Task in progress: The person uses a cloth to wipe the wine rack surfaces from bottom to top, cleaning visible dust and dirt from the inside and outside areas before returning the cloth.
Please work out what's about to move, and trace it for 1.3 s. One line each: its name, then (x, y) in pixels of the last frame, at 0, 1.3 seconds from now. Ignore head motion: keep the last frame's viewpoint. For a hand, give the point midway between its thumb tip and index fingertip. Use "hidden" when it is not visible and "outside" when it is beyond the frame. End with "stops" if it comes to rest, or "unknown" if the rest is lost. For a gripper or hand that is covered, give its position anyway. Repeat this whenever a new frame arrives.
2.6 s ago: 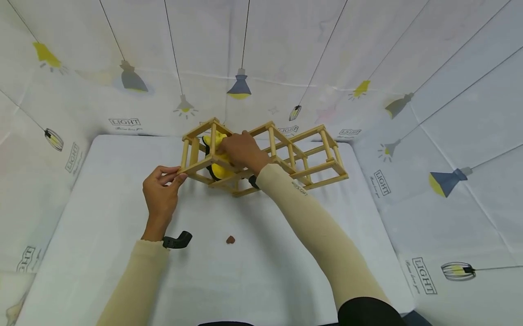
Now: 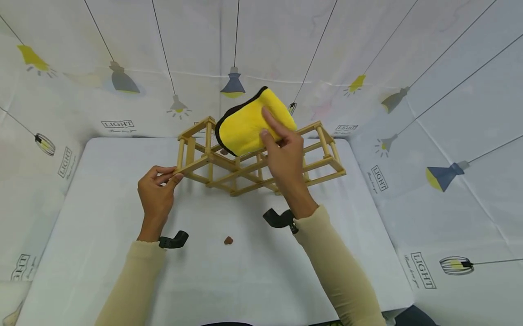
yellow cloth with black trim: (252, 124) (266, 220)
right hand: (269, 121) (279, 219)

